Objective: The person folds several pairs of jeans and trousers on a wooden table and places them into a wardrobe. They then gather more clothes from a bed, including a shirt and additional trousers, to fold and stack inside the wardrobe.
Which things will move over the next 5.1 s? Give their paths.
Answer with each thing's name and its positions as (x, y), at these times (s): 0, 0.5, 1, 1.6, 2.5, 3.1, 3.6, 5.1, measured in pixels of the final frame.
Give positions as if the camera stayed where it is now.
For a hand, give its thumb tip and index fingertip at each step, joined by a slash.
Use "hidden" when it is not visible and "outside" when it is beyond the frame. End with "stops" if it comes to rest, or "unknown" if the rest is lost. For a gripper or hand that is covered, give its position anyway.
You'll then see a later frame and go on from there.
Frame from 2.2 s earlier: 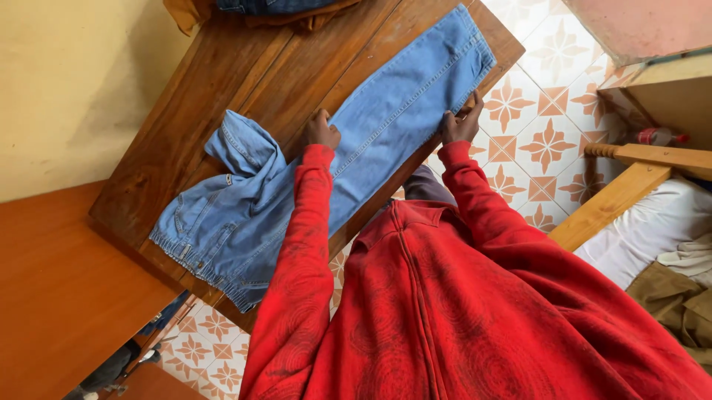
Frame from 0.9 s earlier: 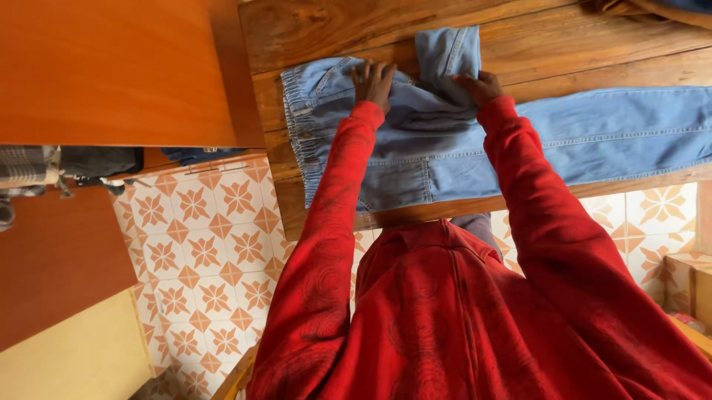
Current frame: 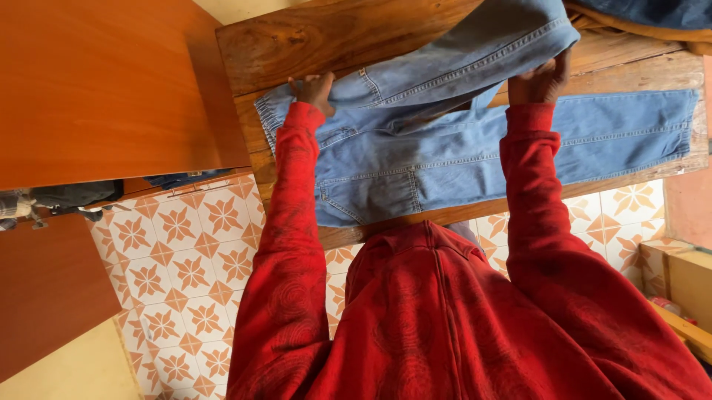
light blue jeans with elastic waistband: (445, 128) (445, 124) (432, 116) (436, 118) (413, 118) (422, 111) (425, 113) (432, 134)
left hand: (332, 108)/(333, 80) (315, 99)/(297, 75) (300, 156)/(275, 159) (288, 170)/(278, 163) (321, 140)/(301, 130) (320, 131)/(301, 120) (276, 93)/(264, 77) (299, 209)/(297, 205)
right hand: (570, 46)/(553, 20) (492, 103)/(498, 98) (378, 150)/(365, 140) (372, 169)/(370, 147) (380, 40)/(371, 22) (376, 15)/outside (392, 31)/(386, 16) (451, 179)/(442, 166)

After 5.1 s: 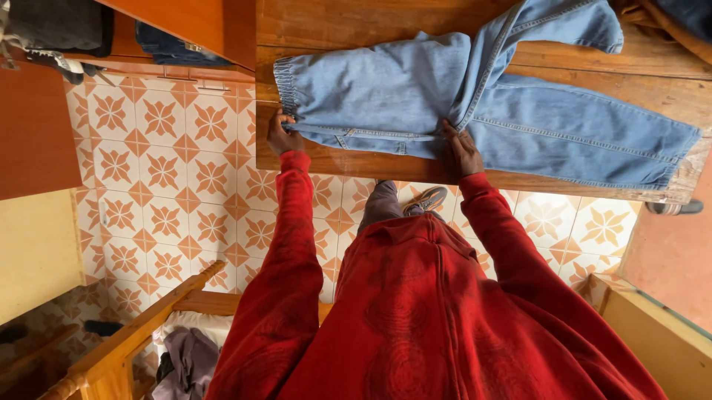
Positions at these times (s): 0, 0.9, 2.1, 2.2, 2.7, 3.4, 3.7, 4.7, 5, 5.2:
light blue jeans with elastic waistband: (445, 100) (443, 113) (490, 110) (494, 114) (501, 101) (512, 110) (514, 113) (538, 123) (521, 123) (514, 123)
left hand: (290, 127)/(289, 121) (295, 120)/(298, 105) (575, 149)/(610, 133) (570, 174)/(607, 163) (576, 130)/(584, 106) (585, 101)/(582, 95) (584, 99)/(581, 93) (599, 155)/(613, 127) (603, 153)/(618, 123) (606, 151)/(622, 122)
right hand: (448, 141)/(444, 125) (429, 166)/(424, 156) (621, 146)/(632, 136) (609, 146)/(631, 143) (616, 153)/(601, 148) (664, 171)/(657, 180) (686, 172)/(698, 178) (679, 164)/(693, 174) (634, 170)/(641, 187) (641, 165)/(632, 165)

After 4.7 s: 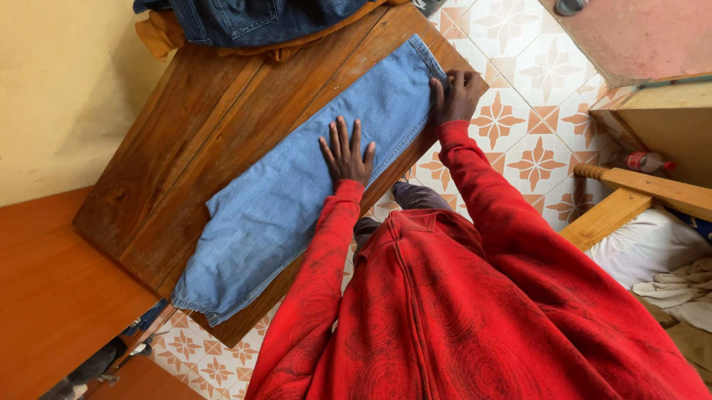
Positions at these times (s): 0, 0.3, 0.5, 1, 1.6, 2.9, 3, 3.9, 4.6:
light blue jeans with elastic waistband: (306, 178) (308, 177) (305, 182) (326, 154) (296, 190) (277, 218) (271, 221) (258, 241) (258, 233)
left hand: (373, 142)/(356, 119) (374, 137)/(357, 112) (374, 134)/(357, 109) (350, 171)/(329, 154) (227, 180)/(219, 183) (228, 239)/(236, 227) (240, 239)/(235, 232) (208, 284)/(200, 284) (219, 281)/(192, 284)
right hand: (433, 80)/(450, 75) (430, 98)/(454, 98) (429, 91)/(430, 91) (462, 37)/(443, 28) (359, 129)/(348, 112) (262, 263)/(231, 262) (260, 280)/(228, 268) (263, 218)/(253, 193) (274, 197)/(271, 168)

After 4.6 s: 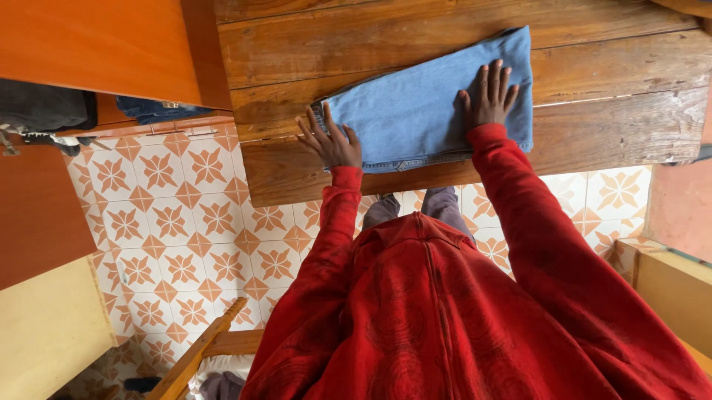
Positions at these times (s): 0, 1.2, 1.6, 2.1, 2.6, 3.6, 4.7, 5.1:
light blue jeans with elastic waistband: (423, 111) (431, 113) (441, 110) (404, 120) (382, 113) (381, 102) outside outside
left hand: (342, 125)/(325, 104) (442, 139)/(428, 87) (430, 156)/(428, 79) (399, 107)/(385, 76) (340, 123)/(334, 115) (329, 116)/(359, 116) (292, 4)/outside outside
right hand: (456, 93)/(483, 64) (493, 119)/(518, 95) (512, 111)/(528, 74) (428, 133)/(423, 86) (339, 141)/(334, 110) (364, 160)/(376, 122) outside outside

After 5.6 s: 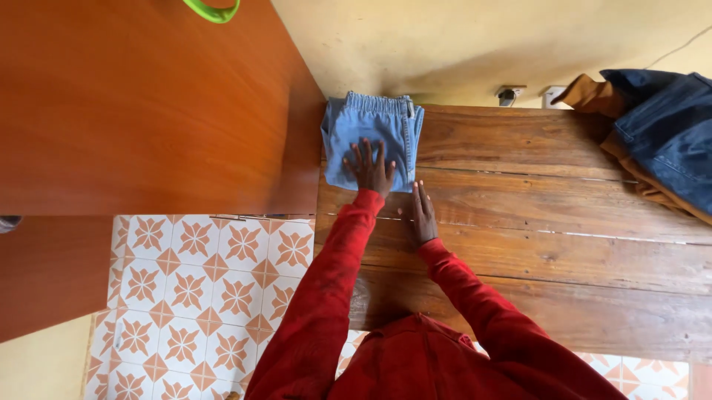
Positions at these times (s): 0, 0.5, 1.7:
light blue jeans with elastic waistband: (373, 140) (383, 151) (383, 151)
left hand: (395, 163)/(381, 140) (475, 243)/(465, 216) (694, 207)/(689, 177)
right hand: (400, 208)/(416, 181) (471, 259)/(496, 240) outside

